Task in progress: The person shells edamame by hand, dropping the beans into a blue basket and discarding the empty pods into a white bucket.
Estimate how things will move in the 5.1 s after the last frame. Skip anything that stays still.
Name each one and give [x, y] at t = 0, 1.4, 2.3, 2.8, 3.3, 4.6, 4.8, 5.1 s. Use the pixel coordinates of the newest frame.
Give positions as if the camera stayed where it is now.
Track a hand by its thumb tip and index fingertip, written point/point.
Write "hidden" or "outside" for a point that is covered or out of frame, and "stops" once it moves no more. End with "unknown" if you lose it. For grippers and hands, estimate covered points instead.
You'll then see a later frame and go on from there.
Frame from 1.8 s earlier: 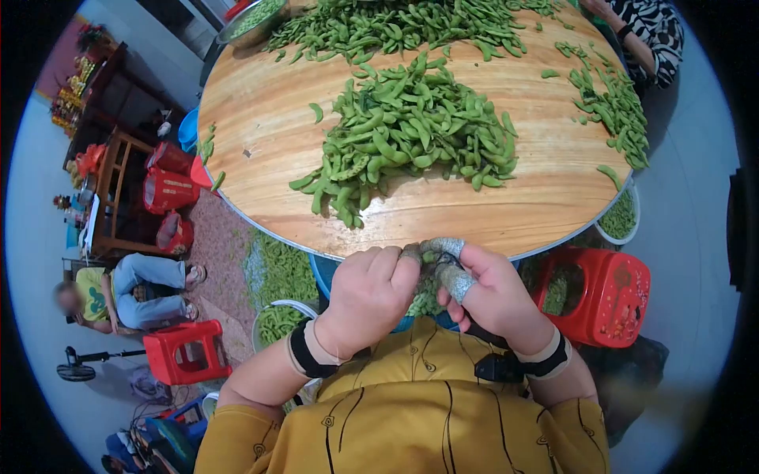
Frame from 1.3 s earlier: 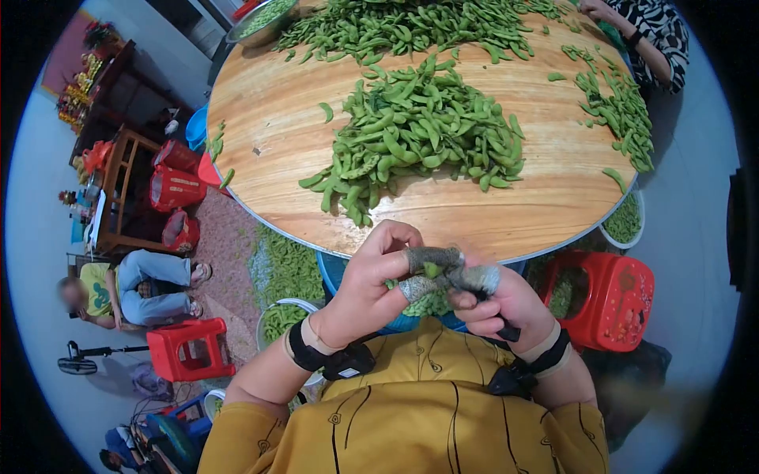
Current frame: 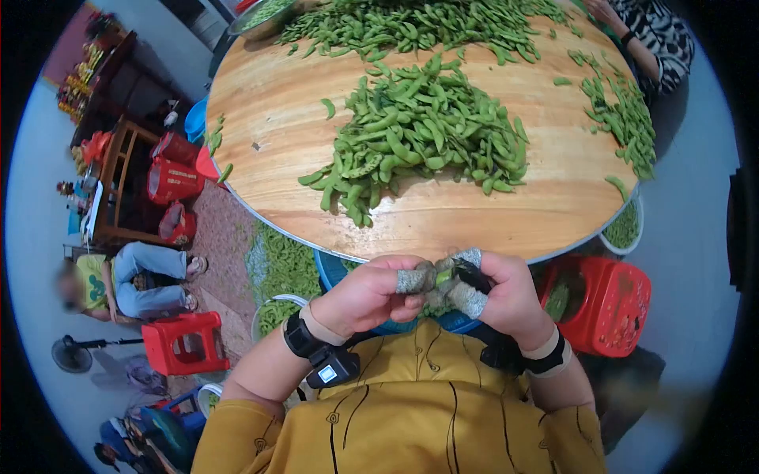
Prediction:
green edamame pod: hidden [410, 265] [417, 285] [424, 279] [412, 296] [429, 309] [394, 303] hidden
left hand: [422, 268]/[431, 283] [400, 285]/[398, 262] [405, 308]/[410, 301] [406, 304]/[403, 293] [399, 308]/[406, 315] [418, 333]/[421, 340] [366, 322]/[369, 309] [301, 321]/[293, 311]
right hand: [449, 291]/[440, 272] [428, 252]/[421, 240] [434, 306]/[409, 277] [445, 306]/[418, 279] [420, 310]/[427, 281] [435, 321]/[433, 303] [429, 311]/[429, 294] [412, 183]/[415, 160]

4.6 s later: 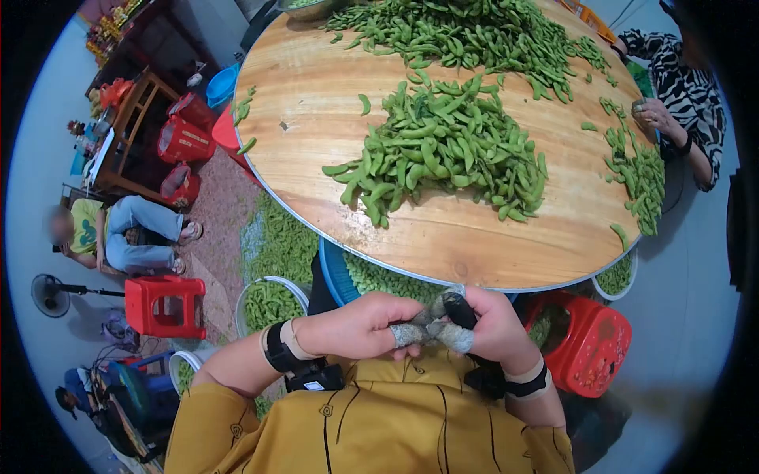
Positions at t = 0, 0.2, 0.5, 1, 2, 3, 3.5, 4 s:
green edamame pod: [432, 318] [397, 306] hidden hidden hidden hidden hidden hidden
green edamame pod: hidden hidden hidden [438, 258] [430, 284] [428, 298] [423, 297] [421, 308]
left hand: [418, 338]/[418, 346] [367, 319]/[371, 308] [297, 307]/[291, 296] [417, 259]/[424, 242] [423, 297]/[422, 290] [400, 313]/[423, 306] [408, 303]/[424, 301] [395, 316]/[419, 320]
right hand: [436, 330]/[436, 313] [429, 320]/[432, 303] [440, 196]/[446, 176] [459, 281]/[453, 254] [452, 304]/[433, 274] [434, 311]/[449, 295] [448, 307]/[452, 292] [436, 316]/[441, 303]

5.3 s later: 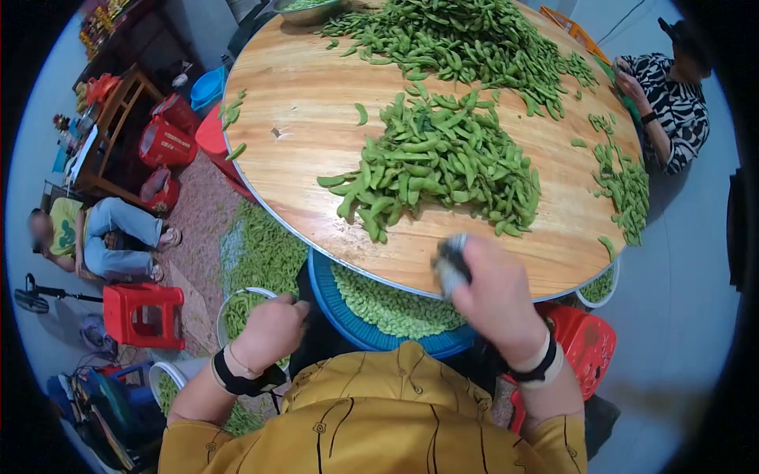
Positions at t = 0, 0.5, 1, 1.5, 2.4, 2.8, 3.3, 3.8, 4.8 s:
green edamame pod: hidden [417, 252] [435, 273] [440, 308] [440, 303] hidden hidden hidden hidden
bunch of green edamame pods: [362, 201] [362, 201] [362, 201] [362, 201] [362, 201] [362, 201] [379, 203] [465, 227] [466, 228]
left hand: [294, 325]/[300, 312] [405, 280]/[420, 267] [422, 293]/[433, 291] [423, 312]/[423, 321] [408, 315]/[428, 315] [330, 329]/[344, 315] [360, 194]/[356, 172] [433, 228]/[441, 215] [456, 294]/[464, 280]
right hand: [445, 270]/[449, 249] [430, 274]/[435, 253] [446, 309]/[439, 275] [456, 315]/[434, 293] [444, 319]/[453, 294] [433, 344]/[437, 334] [451, 320]/[454, 299] [457, 318]/[460, 297] [499, 296]/[491, 268]

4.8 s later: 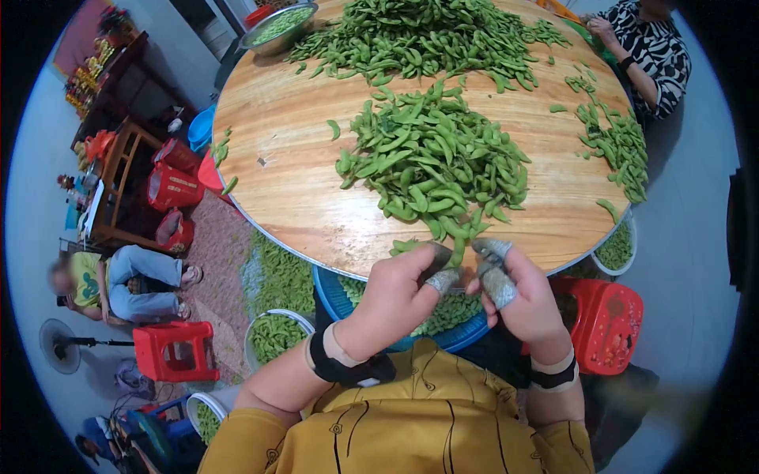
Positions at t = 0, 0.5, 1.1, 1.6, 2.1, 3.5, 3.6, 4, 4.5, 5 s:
green edamame pod: [457, 252] [449, 283] [452, 295] [437, 290] [427, 319] [442, 312] [442, 310] [431, 305] [423, 312] hidden
left hand: [442, 283]/[448, 268] [427, 306]/[440, 289] [427, 314]/[428, 303] [411, 304]/[414, 296] [419, 312]/[426, 324] [418, 320]/[432, 332] [415, 317]/[426, 333] [411, 311]/[414, 318] [409, 318]/[407, 324] [351, 324]/[351, 310]
right hand: [484, 279]/[474, 252] [472, 313]/[456, 268] [463, 311]/[440, 290] [453, 308]/[435, 289] [445, 327]/[429, 308] [443, 318]/[432, 316] [444, 315]/[432, 313] [436, 313]/[428, 308] [430, 333]/[437, 317] [427, 275]/[429, 257]

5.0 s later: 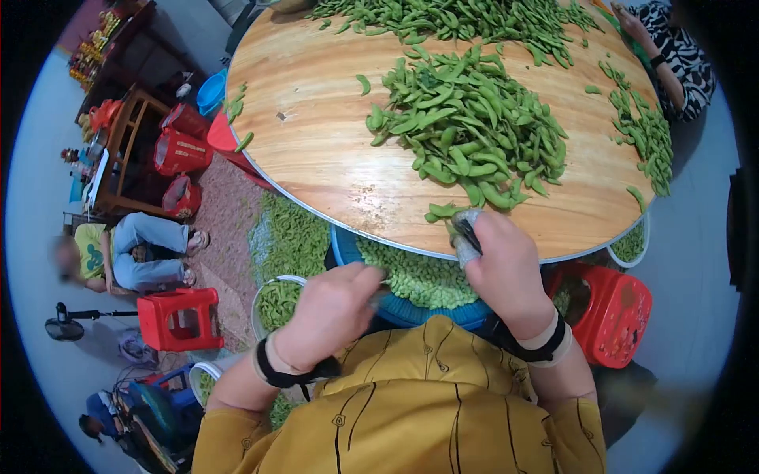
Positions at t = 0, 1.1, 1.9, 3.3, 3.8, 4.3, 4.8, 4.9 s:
green edamame pod: [453, 231] [470, 264] [463, 291] hidden hidden hidden hidden hidden
green edamame pod: [435, 217] [435, 217] [435, 217] [455, 250] [462, 261] [455, 269] [464, 280] [470, 290]
left hand: [379, 295]/[380, 279] [456, 278]/[465, 278] [447, 288]/[451, 306] [445, 269]/[459, 259] [449, 268]/[454, 265] [441, 285]/[439, 272] [452, 287]/[457, 296] [451, 309]/[453, 314]
right hand: [466, 245]/[470, 225] [496, 293]/[473, 253] [472, 303]/[471, 283] [481, 284]/[473, 241] [485, 285]/[467, 252] [477, 293]/[455, 271] [482, 290]/[473, 266] [472, 300]/[472, 284]

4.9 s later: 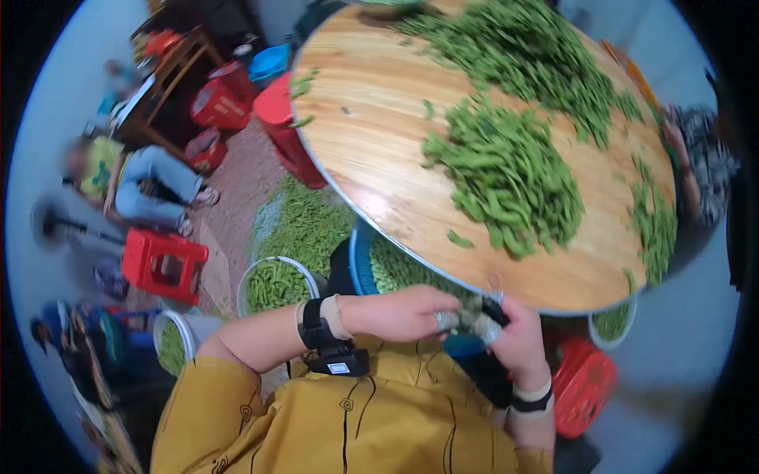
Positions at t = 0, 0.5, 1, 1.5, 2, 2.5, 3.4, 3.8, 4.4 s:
green edamame pod: [468, 315] [471, 311] [479, 284] [474, 286] [465, 293] [462, 304] hidden hidden hidden
green edamame pod: [460, 239] [460, 239] [460, 239] [460, 239] [460, 239] [460, 239] [449, 239] [447, 293] [458, 295]
left hand: [453, 324]/[452, 330] [440, 319]/[441, 312] [463, 298]/[464, 290] [444, 306]/[449, 302] [449, 306]/[454, 298] [452, 289]/[453, 306] [318, 303]/[320, 286] [437, 312]/[448, 304] [446, 301]/[463, 294]
right hand: [472, 322]/[474, 309] [468, 315]/[477, 303] [475, 305]/[469, 294] [474, 311]/[472, 288] [475, 316]/[469, 282] [473, 319]/[466, 291] [451, 244]/[461, 232] [453, 295]/[447, 293] [470, 319]/[466, 280]

